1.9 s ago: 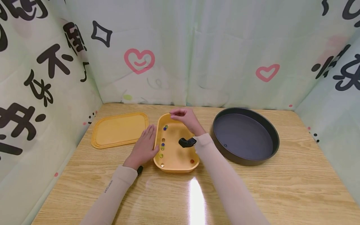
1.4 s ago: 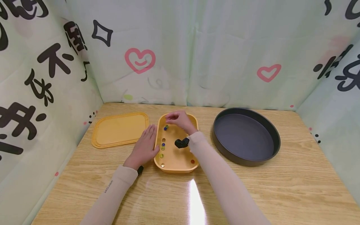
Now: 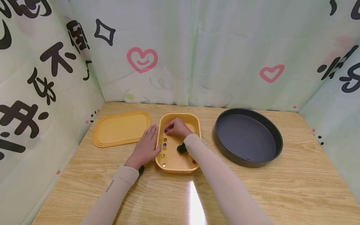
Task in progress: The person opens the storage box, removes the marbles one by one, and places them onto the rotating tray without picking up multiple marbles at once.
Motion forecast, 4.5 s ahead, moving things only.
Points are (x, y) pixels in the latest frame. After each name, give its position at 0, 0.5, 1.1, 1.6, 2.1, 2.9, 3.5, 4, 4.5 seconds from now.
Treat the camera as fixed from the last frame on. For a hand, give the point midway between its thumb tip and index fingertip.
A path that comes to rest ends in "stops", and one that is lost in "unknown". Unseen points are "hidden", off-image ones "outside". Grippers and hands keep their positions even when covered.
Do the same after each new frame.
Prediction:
blue glass marble: (166, 131) (166, 132) (166, 129) (166, 125) (169, 120) (189, 112) (211, 111) (233, 111) (244, 114)
right hand: (170, 132) (170, 133) (170, 130) (169, 126) (174, 121) (193, 113) (214, 112) (235, 112) (247, 115)

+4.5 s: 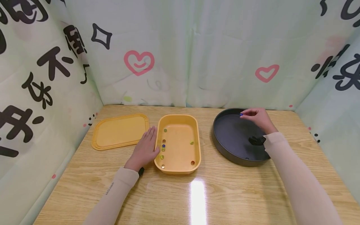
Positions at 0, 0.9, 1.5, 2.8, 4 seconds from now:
blue glass marble: (241, 114) (240, 122) (241, 124) (240, 154) (240, 154)
right hand: (243, 115) (243, 122) (244, 123) (233, 112) (184, 113)

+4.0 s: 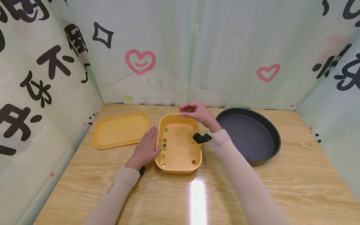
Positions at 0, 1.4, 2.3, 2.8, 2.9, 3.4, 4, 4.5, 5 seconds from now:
green glass marble: (166, 130) (166, 130) (166, 132) (166, 132) (166, 132) (166, 130) (167, 125) (174, 121) (184, 118)
right hand: (185, 112) (171, 126) (170, 131) (170, 132) (170, 132) (170, 130) (172, 126) (178, 122) (189, 119)

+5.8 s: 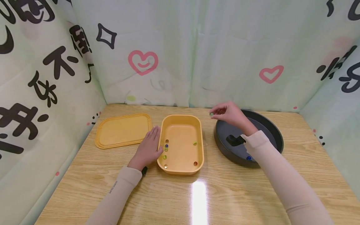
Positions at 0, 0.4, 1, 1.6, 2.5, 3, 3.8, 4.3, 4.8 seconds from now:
green glass marble: (212, 114) (223, 112) (238, 115) (243, 121) (240, 125) (238, 156) stops
right hand: (214, 116) (225, 114) (241, 115) (245, 122) (246, 125) (247, 123) (240, 114) (226, 109) (199, 108)

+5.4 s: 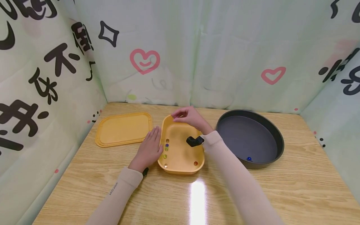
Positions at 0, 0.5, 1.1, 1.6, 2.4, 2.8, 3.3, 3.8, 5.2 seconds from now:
amber glass marble: (168, 141) (168, 141) (168, 141) (167, 141) (167, 139) (167, 134) (171, 126) (181, 121) (225, 119)
right hand: (178, 118) (171, 130) (172, 138) (172, 141) (172, 138) (172, 133) (176, 126) (186, 122) (228, 120)

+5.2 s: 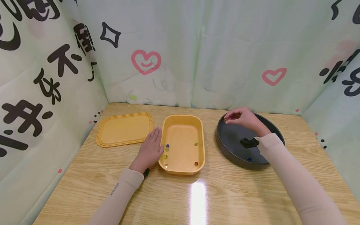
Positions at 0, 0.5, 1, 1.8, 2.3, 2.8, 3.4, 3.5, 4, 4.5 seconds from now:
amber glass marble: (225, 119) (237, 120) (244, 123) (247, 127) (248, 128) (244, 132) (244, 132) (244, 132) (244, 132) hidden
right hand: (229, 121) (240, 120) (246, 123) (250, 127) (250, 127) (252, 127) (251, 120) (251, 119) (242, 115) (224, 112)

